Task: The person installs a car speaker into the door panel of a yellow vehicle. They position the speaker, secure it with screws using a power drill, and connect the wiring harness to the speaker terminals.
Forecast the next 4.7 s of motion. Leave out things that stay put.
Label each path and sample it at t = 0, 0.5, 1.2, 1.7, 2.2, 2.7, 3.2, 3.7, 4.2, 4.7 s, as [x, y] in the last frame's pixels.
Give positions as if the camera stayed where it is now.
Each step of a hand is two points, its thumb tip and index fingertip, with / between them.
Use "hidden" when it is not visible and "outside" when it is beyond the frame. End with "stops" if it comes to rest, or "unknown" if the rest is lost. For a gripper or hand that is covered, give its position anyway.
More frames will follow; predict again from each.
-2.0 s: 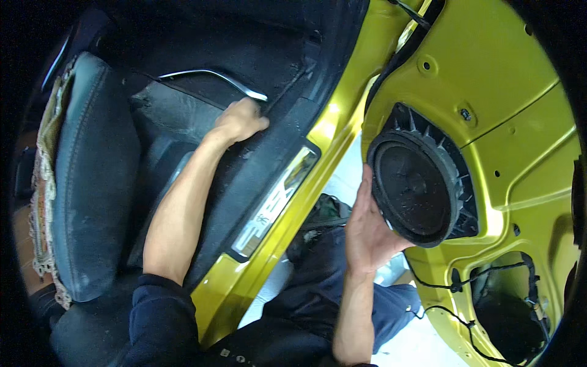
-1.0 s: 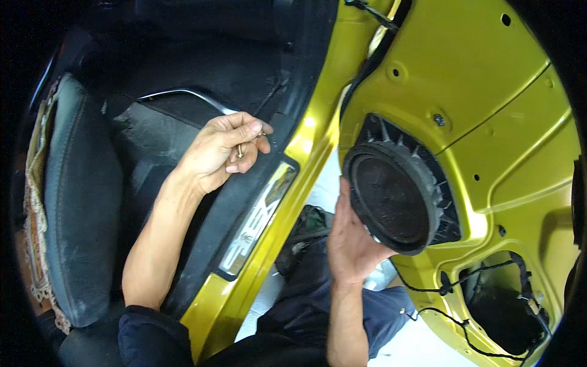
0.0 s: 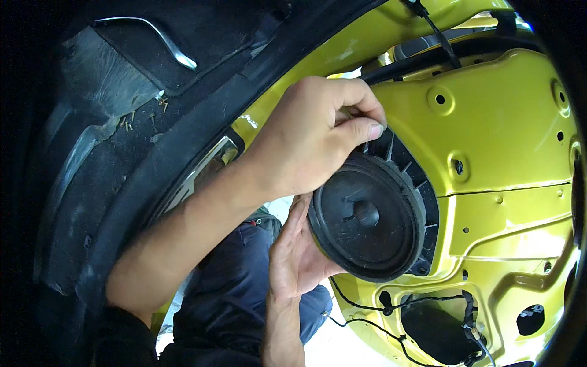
round black car speaker: [370, 211] [375, 218] [364, 222] [357, 219] [343, 208] [338, 199] [336, 195] [336, 195] [338, 188] [358, 187]
small brass screw: [383, 128] [358, 125] [369, 139] [374, 132] [364, 128] [371, 129] [365, 127] [369, 126] stops
left hand: [374, 128]/[374, 125] [351, 122]/[352, 119] [359, 144]/[361, 136] [361, 133]/[354, 129] [341, 133]/[331, 129] [343, 118]/[335, 117] [338, 115]/[327, 111] [342, 112]/[321, 115] [345, 109]/[333, 100] [267, 175]/[279, 161]
right hand: [367, 266]/[331, 187] [371, 266]/[333, 191] [362, 262]/[330, 199] [362, 262]/[325, 193] [366, 265]/[317, 187] [362, 268]/[314, 182] [359, 267]/[313, 183] [357, 264]/[310, 179] [354, 261]/[307, 179] [364, 252]/[307, 197]

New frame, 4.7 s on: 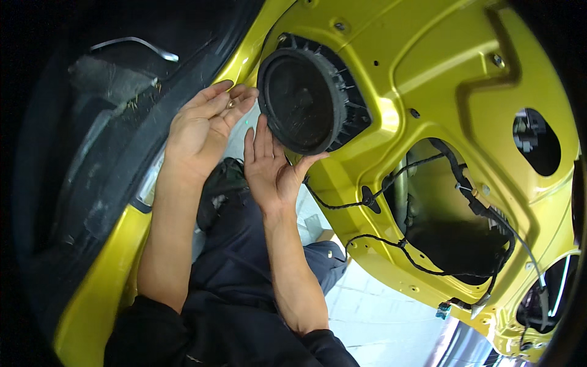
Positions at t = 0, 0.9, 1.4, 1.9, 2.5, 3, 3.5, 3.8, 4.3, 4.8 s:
round black car speaker: [306, 97] [307, 98] [295, 64] [307, 120] [305, 120] [302, 119] [294, 110] [289, 99] [295, 110] [289, 109]
small brass screw: [229, 103] [304, 107] [363, 118] [361, 124] [357, 119] [360, 121] [362, 120] [361, 116] [361, 120] [362, 121]
left hand: [223, 91]/[232, 84] [270, 120]/[284, 112] [349, 122]/[360, 112] [346, 125]/[356, 117] [340, 122]/[343, 115] [340, 120]/[346, 115] [342, 115]/[351, 108] [344, 108]/[347, 100] [339, 115]/[350, 109] [332, 116]/[346, 113]
right hand: [331, 153]/[271, 121] [333, 159]/[278, 122] [321, 153]/[273, 118] [310, 148]/[272, 121] [308, 146]/[272, 120] [305, 143]/[270, 120] [307, 141]/[272, 112] [300, 135]/[267, 110] [306, 139]/[273, 113] [304, 142]/[270, 117]

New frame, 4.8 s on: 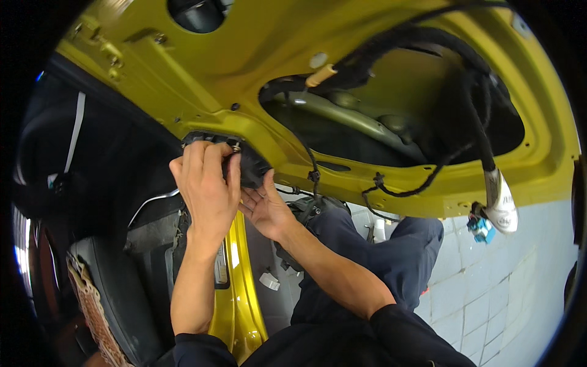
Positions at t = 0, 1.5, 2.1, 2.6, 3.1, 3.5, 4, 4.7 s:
grey and red cordless drill: hidden [383, 266] [383, 266] [395, 268] [348, 269] [342, 273] [349, 275] [346, 271]
metal socket bit: hidden hidden [427, 238] [436, 235] [400, 231] hidden hidden hidden
red-handled screwdriver: hidden [312, 225] [312, 225] [312, 225] [312, 225] [312, 225] [315, 224] [276, 231]
left hand: [233, 157]/[229, 151] [233, 223]/[230, 222] [311, 256]/[311, 250] [310, 264]/[312, 263] [325, 249]/[325, 243] [323, 236]/[325, 246] [322, 242]/[321, 242] [315, 228]/[311, 226]
right hand: [270, 170]/[243, 176] [274, 166]/[248, 187] [416, 249]/[430, 246] [427, 246]/[427, 254] [403, 260]/[398, 264] [362, 280]/[363, 279] [366, 284]/[368, 283] [371, 276]/[370, 277]

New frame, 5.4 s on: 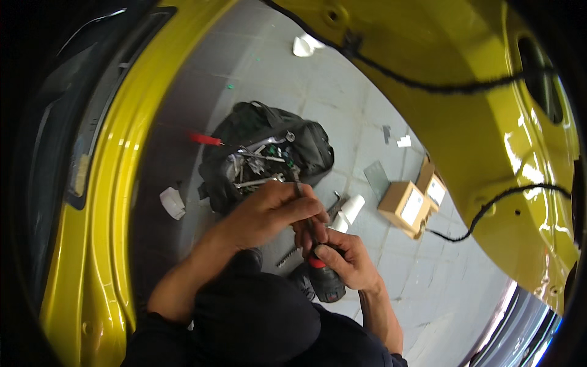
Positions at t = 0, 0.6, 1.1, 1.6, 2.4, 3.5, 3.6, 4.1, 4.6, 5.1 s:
small brass screw: hidden hidden hidden hidden [202, 24] [269, 20] [264, 18] outside outside outside
grey and red cordless drill: [325, 277] [151, 233] hidden hidden hidden [152, 311] [159, 302] [195, 198] [224, 203] [223, 222]
long screwdriver bit: [299, 188] [212, 76] [103, 118] [115, 101] [158, 127] [191, 116] [192, 109] [200, 32] [197, 34] [206, 34]
left hand: [314, 200]/[320, 214] [255, 243]/[187, 175] [154, 265]/[113, 232] [148, 236]/[100, 200] [173, 322]/[146, 299] [148, 288]/[171, 236] [151, 278]/[176, 230] [161, 235]/[193, 194] [160, 239]/[191, 213] [169, 229]/[186, 211]
right hand: [320, 247]/[311, 249] [215, 124]/[202, 148] [109, 34]/[116, 29] [115, 52]/[119, 46] [211, 12]/[199, 21] [299, 9]/[248, 9] [294, 4]/[244, 7] outside outside outside

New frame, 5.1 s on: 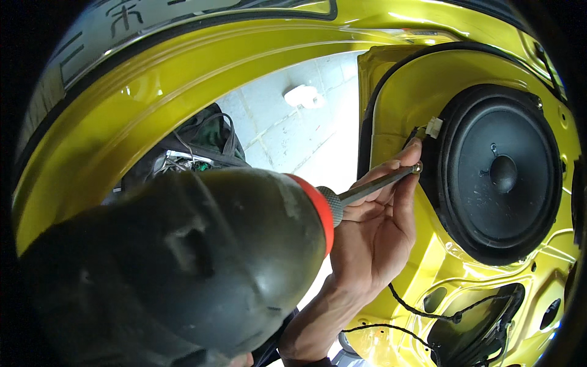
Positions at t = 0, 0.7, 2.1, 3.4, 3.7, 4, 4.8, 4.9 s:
grey and red cordless drill: [179, 271] [184, 279] [83, 296] hidden hidden hidden hidden hidden
long screwdriver bit: [378, 184] [387, 184] [353, 145] [516, 250] [512, 250] [559, 174] [528, 70] [523, 68]
left hand: [219, 334]/[245, 318] [225, 329]/[248, 307] [217, 345]/[208, 262] outside outside/[461, 346] unknown
right hand: [412, 184]/[408, 143] [414, 186]/[413, 144] [390, 174]/[365, 138] [508, 255]/[517, 212] [508, 255]/[515, 209] [556, 199]/[546, 130] [522, 74]/[496, 41] [517, 74]/[492, 43]

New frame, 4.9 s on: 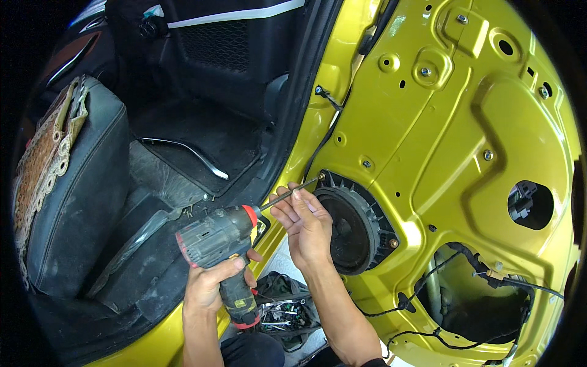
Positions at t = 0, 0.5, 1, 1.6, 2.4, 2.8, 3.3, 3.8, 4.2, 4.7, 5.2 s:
grey and red cordless drill: [216, 239] [217, 238] [217, 243] [217, 236] [205, 244] [248, 338] [280, 326] [283, 327] stops
long screwdriver bit: [289, 193] [291, 194] [291, 196] [290, 191] [275, 193] [279, 302] [272, 296] hidden hidden hidden hidden
black speaker wiring harness: [369, 315] [369, 315] [369, 315] [369, 315] [369, 315] [369, 315] [371, 313] [377, 302] [360, 291] stops
left hand: [241, 263]/[241, 238] [241, 264]/[241, 237] [244, 266]/[239, 234] [245, 261]/[246, 229] [230, 266]/[234, 236] [258, 351]/[249, 327] [269, 328]/[269, 314] [305, 302]/[306, 291] [323, 270]/[326, 277] [319, 257]/[323, 263] [328, 257]/[330, 263]
right hand: [296, 191]/[289, 185] [297, 192]/[288, 186] [301, 192]/[290, 186] [305, 180]/[291, 173] [283, 229]/[270, 223] [343, 303]/[343, 289] [359, 302]/[359, 290] [366, 286]/[363, 276] [344, 273]/[340, 266] [337, 267]/[335, 260] [344, 272]/[340, 260]

